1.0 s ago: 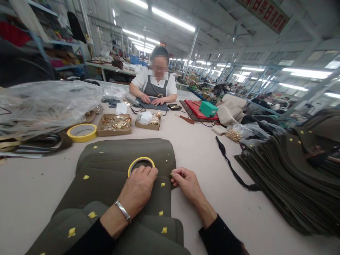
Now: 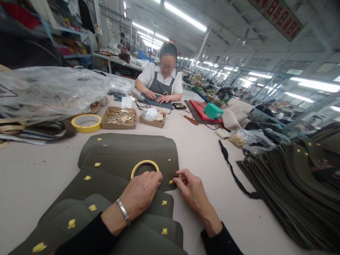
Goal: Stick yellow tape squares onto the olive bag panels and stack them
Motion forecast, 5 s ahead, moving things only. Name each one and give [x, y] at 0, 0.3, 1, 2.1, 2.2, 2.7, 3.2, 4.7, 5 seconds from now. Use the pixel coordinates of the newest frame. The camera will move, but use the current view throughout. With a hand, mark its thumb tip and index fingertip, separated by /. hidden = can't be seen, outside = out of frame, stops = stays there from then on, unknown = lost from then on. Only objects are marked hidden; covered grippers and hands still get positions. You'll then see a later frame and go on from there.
yellow tape roll: [145, 173] [145, 173] [151, 172] [149, 171] [149, 171] [146, 173] [143, 172] [153, 170] [146, 169]
fanned stack of olive bag panels: [123, 181] [123, 181] [125, 181] [125, 181] [125, 181] [125, 181] [124, 171] [124, 180] [124, 180]
yellow tape square: [171, 182] [171, 185] [170, 193] [170, 193] [170, 193] [170, 193] hidden hidden hidden
yellow tape square: hidden hidden hidden [172, 170] [170, 169] [169, 171] hidden [169, 187] [169, 187]
left hand: [157, 181]/[158, 185] [158, 183]/[159, 186] [161, 180]/[169, 163] [158, 184]/[161, 187] [155, 185]/[159, 188] [154, 185]/[158, 188] [153, 181]/[159, 185] [162, 177]/[164, 180] [158, 177]/[159, 179]
right hand: [176, 179]/[175, 175] [173, 183]/[169, 185] [171, 182]/[166, 178] [173, 169]/[173, 173] [172, 169]/[171, 173] [174, 168]/[174, 163] [171, 172]/[168, 172] [174, 170]/[175, 173] [175, 173]/[175, 176]

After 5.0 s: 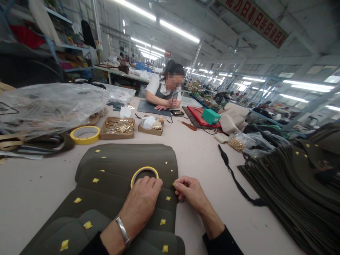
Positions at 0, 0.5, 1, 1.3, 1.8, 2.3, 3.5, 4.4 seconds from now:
yellow tape roll: [144, 179] [145, 181] [145, 183] [145, 182] [151, 176] [160, 169] [150, 172] [150, 173]
fanned stack of olive bag panels: [122, 193] [122, 193] [122, 193] [122, 192] [121, 187] [126, 181] stops
yellow tape square: [174, 184] [172, 194] [172, 195] [170, 200] [167, 210] [163, 221] stops
left hand: [157, 188]/[159, 190] [157, 191]/[159, 197] [158, 192]/[159, 197] [158, 192]/[160, 198] [161, 186]/[169, 180] [169, 179]/[175, 163] [160, 182]/[164, 186] [157, 185]/[162, 188]
right hand: [174, 183]/[175, 186] [175, 195]/[174, 198] [176, 192]/[175, 188] [176, 197]/[172, 199] [175, 198]/[171, 201] [175, 179]/[171, 179] [176, 170]/[176, 175] [174, 175]/[169, 178]

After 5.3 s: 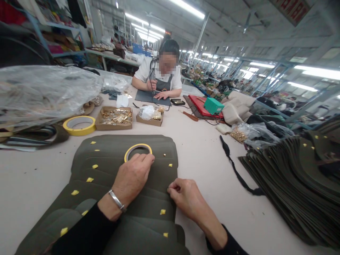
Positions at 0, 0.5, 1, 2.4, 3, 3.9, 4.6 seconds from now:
yellow tape roll: [138, 154] [136, 151] [147, 157] [143, 162] [142, 163] [149, 166] [149, 165]
fanned stack of olive bag panels: [121, 186] [120, 176] [120, 180] stops
left hand: [151, 162]/[151, 163] [148, 160]/[150, 160] [155, 169]/[160, 168] [149, 174]/[155, 176] [148, 174]/[155, 177] [161, 176]/[168, 161] [159, 175]/[160, 180]
right hand: [172, 191]/[168, 195] [174, 186]/[169, 191] [176, 170]/[172, 170] [168, 161]/[165, 164] [170, 164]/[165, 166] [168, 175]/[162, 175] [170, 172]/[169, 176]

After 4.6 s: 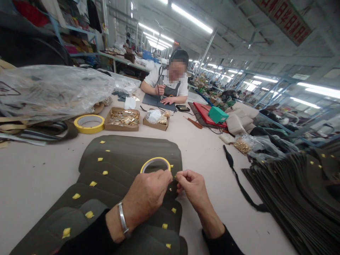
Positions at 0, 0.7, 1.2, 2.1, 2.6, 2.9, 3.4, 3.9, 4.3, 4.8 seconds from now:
yellow tape roll: [156, 169] [148, 167] [148, 171] [145, 170] [148, 165] [153, 167] [156, 171] [155, 172] [152, 170] [151, 171]
yellow tape square: [176, 177] [168, 188] [169, 184] [170, 178] [170, 178] hidden hidden hidden hidden hidden
yellow tape square: hidden hidden hidden hidden hidden hidden hidden [172, 179] [174, 186] hidden
left hand: [165, 180]/[166, 185] [156, 180]/[160, 183] [155, 184]/[161, 186] [159, 178]/[159, 184] [158, 176]/[158, 181] [161, 178]/[165, 181] [165, 183]/[175, 170] [165, 181]/[166, 187] [160, 184]/[163, 188] [160, 185]/[163, 189]
right hand: [175, 178]/[174, 182] [172, 191]/[169, 191] [173, 195]/[168, 199] [178, 171]/[172, 166] [180, 177]/[177, 170] [180, 171]/[177, 167] [174, 183]/[169, 183] [174, 182]/[171, 185] [176, 185]/[175, 190] [174, 187]/[171, 190]

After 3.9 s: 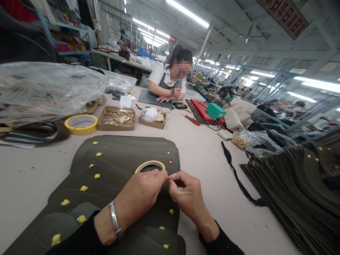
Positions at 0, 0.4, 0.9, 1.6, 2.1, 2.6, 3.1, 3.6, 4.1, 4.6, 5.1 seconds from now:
yellow tape roll: [150, 172] [148, 169] [147, 170] [145, 172] [151, 170] [154, 171] [155, 170] [149, 171] [149, 171] [149, 170] [147, 158]
yellow tape square: [168, 178] [171, 185] hidden hidden [169, 200] stops
yellow tape square: hidden hidden hidden hidden hidden hidden [175, 174] [171, 176] [172, 175] [169, 183] [166, 192]
left hand: [161, 181]/[163, 186] [157, 183]/[160, 188] [156, 184]/[160, 189] [153, 186]/[159, 189] [161, 182]/[169, 176] [162, 184]/[168, 180] [164, 183]/[166, 190] [158, 186]/[161, 189] [157, 184]/[161, 189] [156, 185]/[159, 189] [156, 169]/[162, 164]
right hand: [171, 181]/[168, 184] [173, 183]/[172, 189] [171, 185]/[168, 188] [170, 184]/[166, 187] [175, 180]/[170, 181] [173, 181]/[168, 185] [175, 175]/[175, 178] [174, 177]/[171, 181] [179, 175]/[176, 176] [174, 174]/[172, 176] [178, 172]/[176, 165]

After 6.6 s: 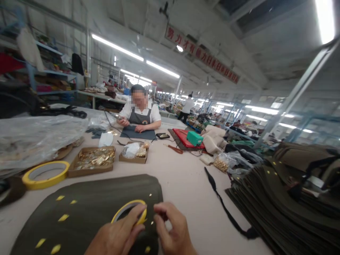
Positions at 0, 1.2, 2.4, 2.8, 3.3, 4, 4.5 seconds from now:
yellow tape roll: [129, 214] [129, 219] [126, 221] [126, 218] [124, 222] [130, 221] [127, 218]
fanned stack of olive bag panels: [96, 223] [96, 223] [96, 223] [96, 223] outside stops
yellow tape square: hidden [148, 231] [153, 225] [152, 227] hidden hidden hidden
left hand: [138, 229]/[146, 209] [141, 233]/[144, 243] [135, 241]/[141, 245] [131, 235]/[139, 239] [135, 235]/[139, 241] [141, 233]/[150, 210] [139, 232]/[141, 243]
right hand: [158, 222]/[151, 216] [150, 229]/[149, 236] [155, 224]/[153, 231] [158, 229]/[154, 234] [157, 230]/[153, 237] [152, 229]/[146, 234] [150, 230]/[149, 236]

